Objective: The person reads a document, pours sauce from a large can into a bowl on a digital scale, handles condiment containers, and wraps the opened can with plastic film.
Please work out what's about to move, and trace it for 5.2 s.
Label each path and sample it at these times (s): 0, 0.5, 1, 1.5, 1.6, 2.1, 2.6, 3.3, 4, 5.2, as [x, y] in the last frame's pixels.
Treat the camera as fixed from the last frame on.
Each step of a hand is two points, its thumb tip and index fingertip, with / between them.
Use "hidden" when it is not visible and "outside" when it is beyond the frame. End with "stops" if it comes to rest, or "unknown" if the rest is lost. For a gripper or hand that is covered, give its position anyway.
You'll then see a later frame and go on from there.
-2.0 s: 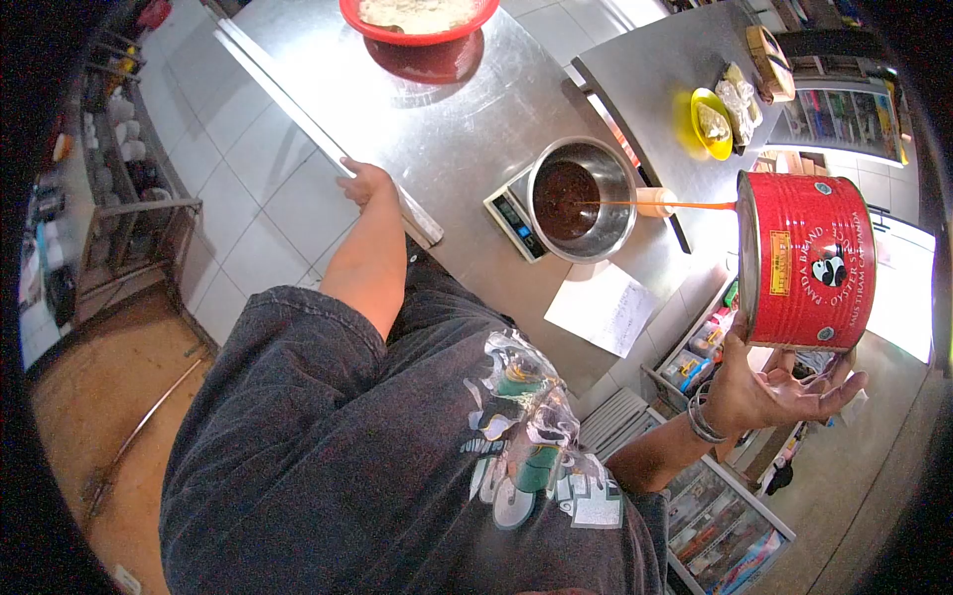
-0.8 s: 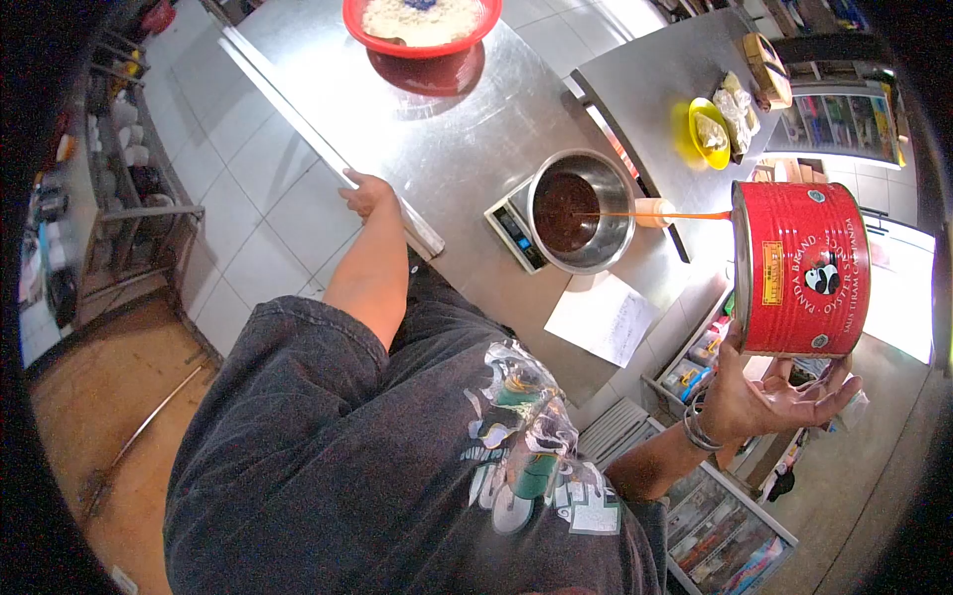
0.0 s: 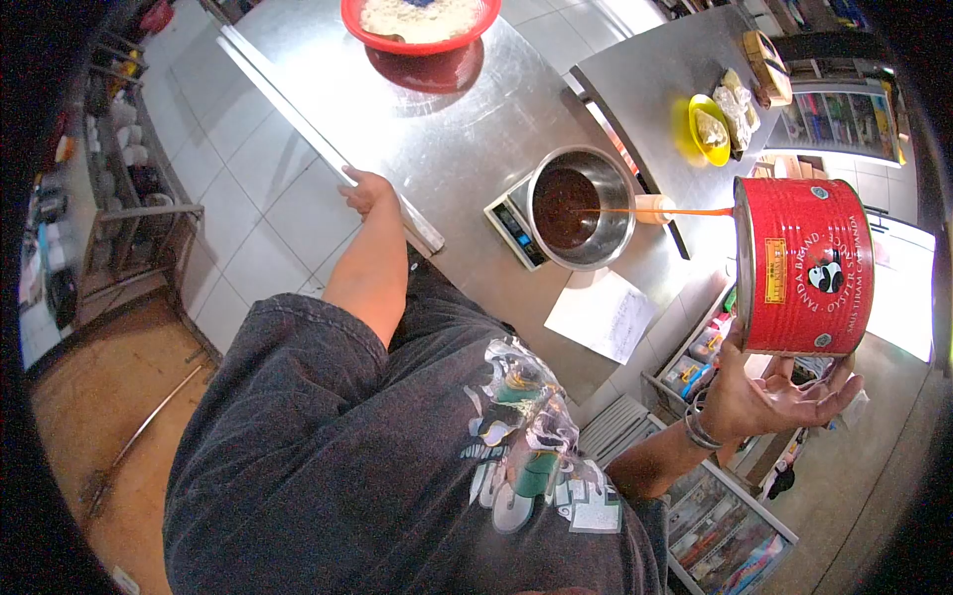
large red oyster sauce can: [803, 268] [806, 271] [805, 269] [802, 265] [801, 265] [803, 263] [803, 263] [806, 264] [813, 271] [822, 278]
right hand: [748, 320]/[859, 374] [748, 319]/[860, 380] [746, 321]/[860, 379] [746, 321]/[859, 373] [743, 319]/[858, 370] [740, 315]/[858, 366] [744, 322]/[859, 366] [748, 318]/[855, 371] [749, 315]/[859, 377] [757, 319]/[867, 396]

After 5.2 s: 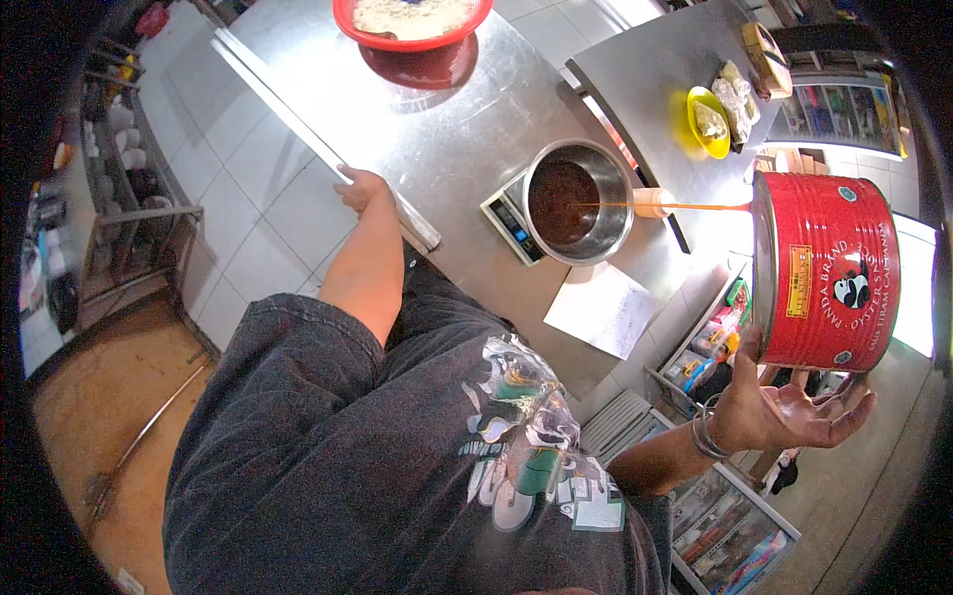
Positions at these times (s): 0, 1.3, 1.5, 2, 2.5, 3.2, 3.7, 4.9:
large red oyster sauce can: [825, 272] [823, 266] [819, 266] [823, 268] [832, 274] [834, 274] [834, 275] [843, 282]

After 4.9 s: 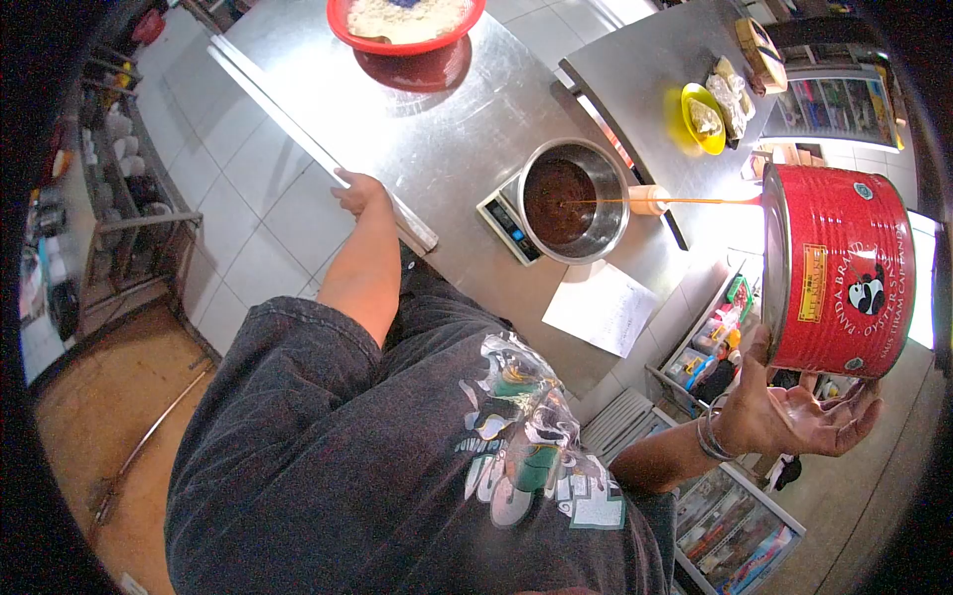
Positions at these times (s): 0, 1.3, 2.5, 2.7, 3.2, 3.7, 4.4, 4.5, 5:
large red oyster sauce can: [838, 271] [836, 270] [647, 204] [637, 217] [645, 260] [489, 188] [301, 130] [312, 120] [330, 65]
left hand: [336, 172]/[333, 192] [336, 171]/[336, 194] [335, 172]/[331, 192] [335, 171]/[330, 191] [335, 173]/[328, 194] [347, 237]/[341, 234] [178, 280]/[188, 287] [183, 290]/[191, 292] [147, 225]/[152, 226]
right hand: [760, 316]/[876, 401] [759, 310]/[874, 408] [622, 235]/[697, 217] [628, 238]/[695, 228] [671, 305]/[640, 291] [451, 231]/[439, 192] [196, 129]/[211, 124] [212, 114]/[226, 110] [290, 51]/[301, 51]

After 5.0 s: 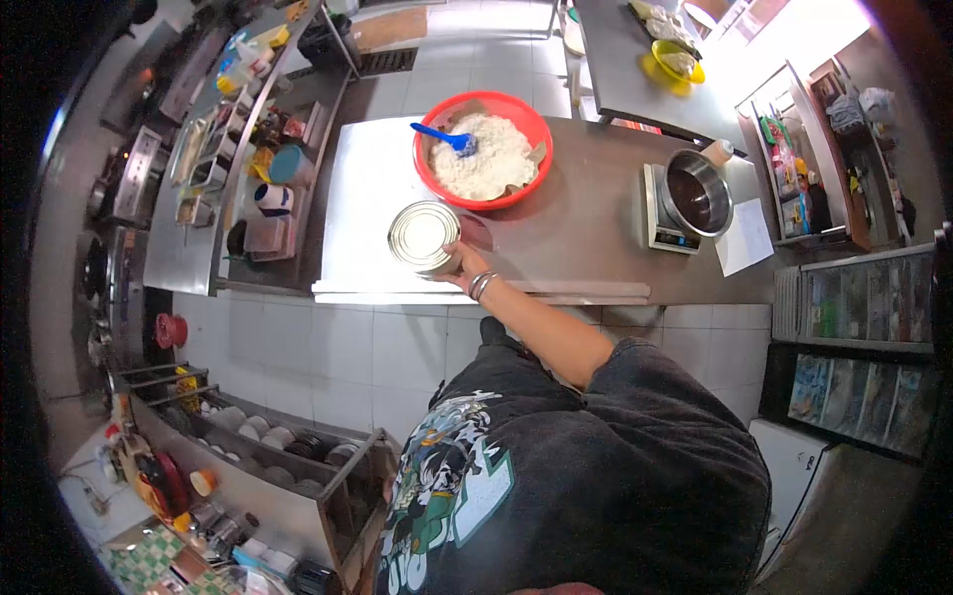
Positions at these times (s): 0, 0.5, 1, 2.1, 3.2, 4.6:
large red oyster sauce can: [426, 239] [419, 232] [409, 207] stops
left hand: [392, 463]/[393, 461] [386, 452]/[387, 449] [372, 476]/[377, 477] [351, 455]/[347, 465] [278, 354]/[280, 358] [275, 120]/[274, 130]
right hand: [444, 247]/[441, 241] [430, 239]/[429, 232] [433, 276]/[448, 258] [449, 334]/[450, 339] [369, 237]/[370, 241] [357, 124]/[375, 117]

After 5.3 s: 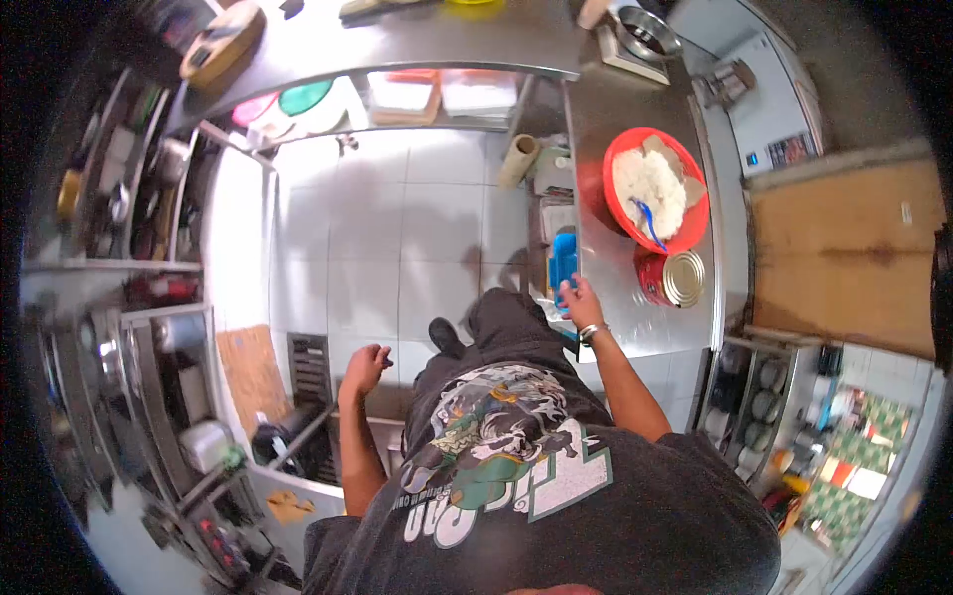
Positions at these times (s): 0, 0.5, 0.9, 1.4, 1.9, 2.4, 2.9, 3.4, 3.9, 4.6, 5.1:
red plastic basin of rice: [655, 190] [654, 190] [663, 143] [658, 131] [658, 131] [658, 131] [658, 131] hidden hidden hidden hidden
left hand: [388, 347]/[385, 360] [451, 242]/[442, 237] [491, 189]/[484, 196] [526, 220]/[519, 200] [613, 418]/[602, 418] [721, 476]/[704, 493] [784, 468]/[764, 486] [784, 468]/[789, 472] [792, 503]/[779, 515] [788, 533]/[794, 530] [783, 528]/[790, 527]
right hand: [559, 288]/[564, 282] [633, 224]/[638, 224] [636, 178]/[631, 177] [529, 328]/[508, 343] [611, 466]/[621, 464] [677, 494]/[694, 497] [737, 459]/[737, 458] [789, 473]/[795, 459] [778, 499]/[783, 506] [697, 567]/[693, 573] outside

